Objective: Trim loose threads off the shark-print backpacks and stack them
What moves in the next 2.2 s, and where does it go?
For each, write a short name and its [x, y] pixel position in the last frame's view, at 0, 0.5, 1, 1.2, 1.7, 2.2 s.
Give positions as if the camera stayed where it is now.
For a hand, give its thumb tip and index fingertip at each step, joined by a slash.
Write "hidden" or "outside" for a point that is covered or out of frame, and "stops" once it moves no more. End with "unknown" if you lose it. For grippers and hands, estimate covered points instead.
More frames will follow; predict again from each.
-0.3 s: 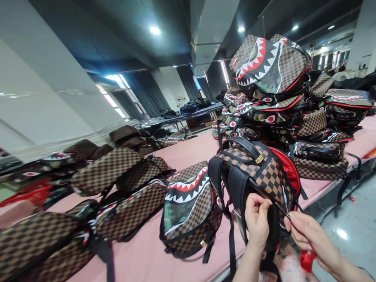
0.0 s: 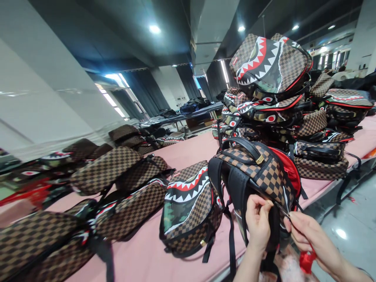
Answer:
black thread snips with red ribbon: [286, 213] [290, 220] [282, 186] [276, 181] [269, 177] [283, 197]
left hand: [267, 202]/[266, 206] [263, 213]/[266, 213] [252, 183]/[254, 180] [250, 173]/[252, 176] [252, 171]/[254, 178] [199, 163]/[212, 161]
right hand: [290, 215]/[288, 232] [293, 218]/[290, 235] [279, 193]/[277, 186] [277, 186]/[273, 183] [274, 183]/[269, 179] [275, 198]/[275, 186]

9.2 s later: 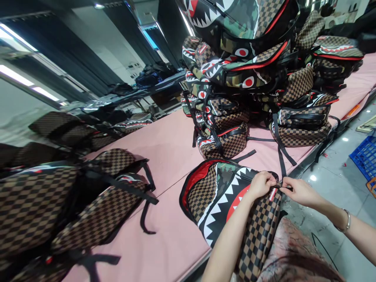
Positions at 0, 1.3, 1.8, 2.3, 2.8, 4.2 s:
checkered shark-print backpack: [231, 213] [234, 212] [235, 213] [236, 213] [234, 215] [236, 233]
black thread snips with red ribbon: [283, 186] [289, 180] [281, 178] [279, 182] [279, 183] [281, 199]
left hand: [274, 182]/[275, 183] [283, 237]/[293, 228] [266, 242]/[263, 217] [264, 245]/[263, 219] [264, 248]/[264, 219] [278, 274]/[276, 260]
right hand: [282, 189]/[284, 190] [287, 183]/[284, 180] [280, 184]/[279, 183] [280, 185]/[278, 184] [279, 188]/[277, 187] [280, 200]/[278, 201]

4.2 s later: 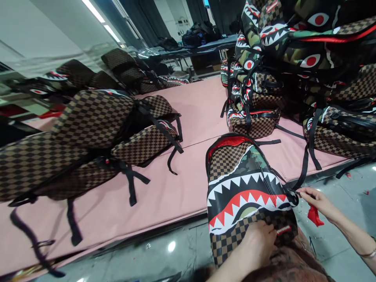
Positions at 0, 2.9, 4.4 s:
checkered shark-print backpack: [247, 202] [270, 193] [263, 194]
black thread snips with red ribbon: [300, 193] hidden [240, 209]
right hand: [300, 193]/[295, 193] [276, 238]/[261, 237] [246, 212]/[240, 205]

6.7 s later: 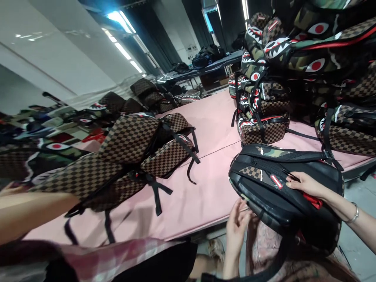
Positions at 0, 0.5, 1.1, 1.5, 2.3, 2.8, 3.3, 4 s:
checkered shark-print backpack: [288, 192] [293, 183] [293, 184] [293, 184] [292, 185] stops
black thread snips with red ribbon: [292, 177] [323, 200] [304, 203] [301, 202] [297, 197] [296, 197] [297, 200] [295, 196]
left hand: [247, 213]/[244, 203] [287, 185]/[282, 191] [286, 185]/[281, 191] [286, 185]/[282, 191] [285, 187]/[282, 192] [285, 189]/[282, 191] stops
right hand: [286, 186]/[293, 186] [317, 201]/[313, 195] [304, 208]/[304, 205] [299, 203]/[299, 203] [295, 198]/[295, 198] [292, 196]/[294, 196] [296, 202]/[296, 202] [291, 196]/[292, 196]

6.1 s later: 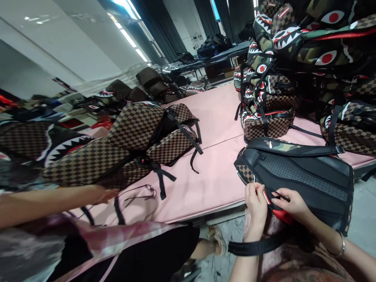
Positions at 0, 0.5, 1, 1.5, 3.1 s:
checkered shark-print backpack: [298, 184] [298, 184] [292, 188] [293, 187] [285, 189]
black thread snips with red ribbon: [281, 197] [280, 196] [275, 190] [271, 190] [256, 178]
left hand: [258, 186]/[260, 189] [230, 197]/[229, 195] [266, 214]/[262, 199] [265, 214]/[262, 199] [258, 221]/[256, 208]
right hand: [272, 201]/[272, 200] [272, 203]/[273, 204] [277, 194]/[275, 193] [269, 193]/[270, 195] [257, 186]/[257, 184]

